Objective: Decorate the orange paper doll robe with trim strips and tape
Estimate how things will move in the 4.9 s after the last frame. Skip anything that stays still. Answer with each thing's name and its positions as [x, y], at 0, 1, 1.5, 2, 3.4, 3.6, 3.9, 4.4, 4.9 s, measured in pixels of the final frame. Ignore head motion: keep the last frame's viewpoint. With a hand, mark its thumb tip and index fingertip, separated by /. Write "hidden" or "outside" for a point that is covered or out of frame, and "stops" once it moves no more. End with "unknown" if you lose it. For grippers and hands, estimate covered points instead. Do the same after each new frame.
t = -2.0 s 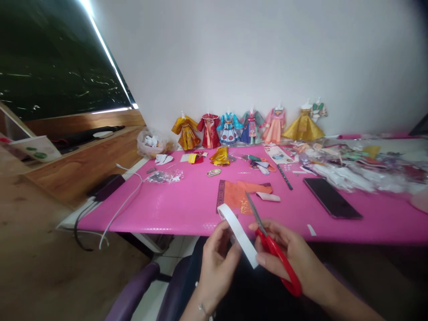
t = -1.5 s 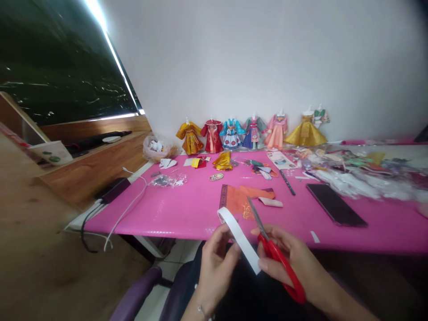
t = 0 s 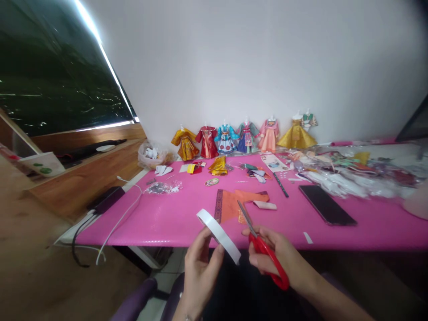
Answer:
white tape roll: [217, 234] [228, 238] stops
left hand: [221, 243]/[219, 228] [231, 243]/[231, 230] [231, 244]/[231, 231] [233, 245]/[231, 233] [231, 241]/[232, 232] [232, 241]/[232, 234] stops
right hand: [245, 261]/[242, 237] [246, 263]/[243, 240] [248, 262]/[242, 241] [247, 265]/[242, 240] [245, 263]/[243, 239] [247, 269]/[243, 240] [249, 268]/[242, 242] [246, 267]/[242, 240] [250, 271]/[243, 245]

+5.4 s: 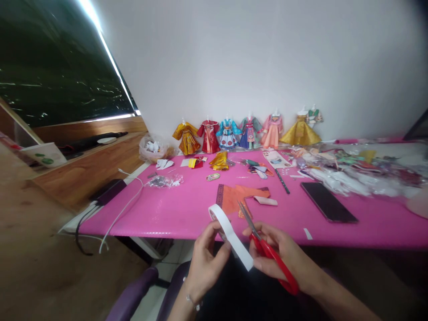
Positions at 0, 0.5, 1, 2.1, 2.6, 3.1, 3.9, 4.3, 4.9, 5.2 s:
red-handled scissors: [263, 245] [263, 244] [266, 242] [254, 273] [254, 272] [254, 271] [253, 270] stops
white tape roll: [227, 232] [227, 231] [227, 229] [212, 221] stops
left hand: [230, 241]/[231, 232] [231, 236]/[231, 228] [231, 232]/[230, 223] [216, 222]/[212, 215] stops
right hand: [251, 264]/[245, 239] [247, 262]/[243, 237] [250, 258]/[245, 235] [248, 288]/[238, 279] [242, 280]/[238, 274] [244, 280]/[235, 276] [248, 286]/[238, 276] stops

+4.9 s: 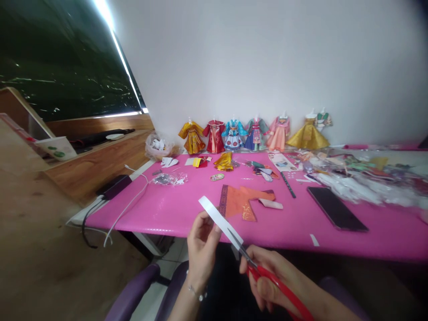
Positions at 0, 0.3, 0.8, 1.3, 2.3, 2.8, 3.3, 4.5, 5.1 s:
right hand: [255, 287]/[243, 274] [254, 287]/[242, 276] [255, 284]/[241, 275] [249, 283]/[241, 277] [255, 284]/[243, 278] [248, 278]/[241, 279] [246, 278]/[241, 279] [252, 279]/[242, 279] [252, 278]/[241, 279]

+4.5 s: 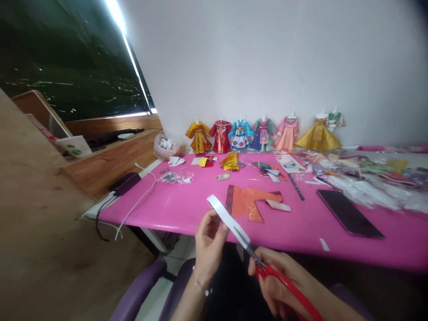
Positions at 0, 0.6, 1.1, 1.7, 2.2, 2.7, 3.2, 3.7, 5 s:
red-handled scissors: [266, 269] [266, 269] [265, 269] [265, 269] [264, 270] [264, 270] [267, 269] [272, 262] [246, 294]
white tape roll: [226, 218] [226, 218] [226, 219] [225, 219] [224, 219] [224, 220] [222, 215] [221, 203] [244, 174]
left hand: [229, 221]/[226, 214] [228, 222]/[225, 214] [229, 221]/[226, 213] [228, 221]/[225, 213] [228, 222]/[225, 215] [226, 222]/[224, 214] [227, 221]/[225, 213] [227, 213]/[226, 204] [242, 170]/[238, 161]
right hand: [262, 277]/[250, 278] [262, 277]/[248, 278] [257, 276]/[248, 279] [256, 276]/[248, 279] [254, 283]/[248, 281] [256, 276]/[250, 280] [257, 276]/[251, 276] [266, 255]/[251, 258] [227, 282]/[214, 266]

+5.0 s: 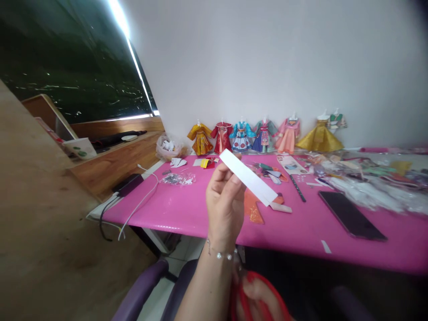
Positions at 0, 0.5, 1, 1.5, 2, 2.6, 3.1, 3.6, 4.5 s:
red-handled scissors: [246, 294] [311, 237] [327, 241] [296, 250] [293, 256] [281, 251] [299, 245] [298, 253] [315, 245]
white tape roll: [244, 176] [243, 200] [242, 217] [253, 234] [259, 239] [243, 229] [263, 228] [264, 251] [263, 247]
right hand: [228, 282]/[215, 266] [304, 225]/[295, 229] [315, 231]/[293, 219] [274, 256]/[269, 237] [275, 259]/[267, 241] [259, 255]/[267, 229] [279, 237]/[282, 222] [279, 250]/[279, 234] [290, 239]/[294, 224]

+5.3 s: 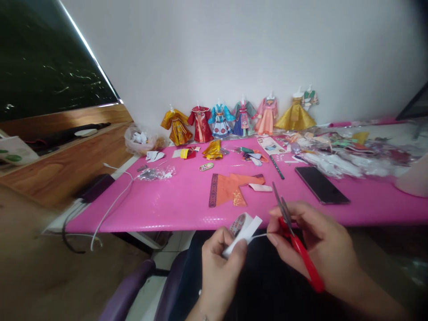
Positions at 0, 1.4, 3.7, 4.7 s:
red-handled scissors: [294, 238] [269, 255] [269, 244] [289, 198]
white tape roll: [241, 234] [210, 226] [207, 224] [249, 232]
left hand: [242, 239]/[229, 256] [206, 234]/[203, 254] [205, 230]/[201, 252] [247, 237]/[249, 251]
right hand: [269, 231]/[270, 216] [253, 268]/[240, 234] [260, 248]/[252, 222] [288, 194]/[290, 195]

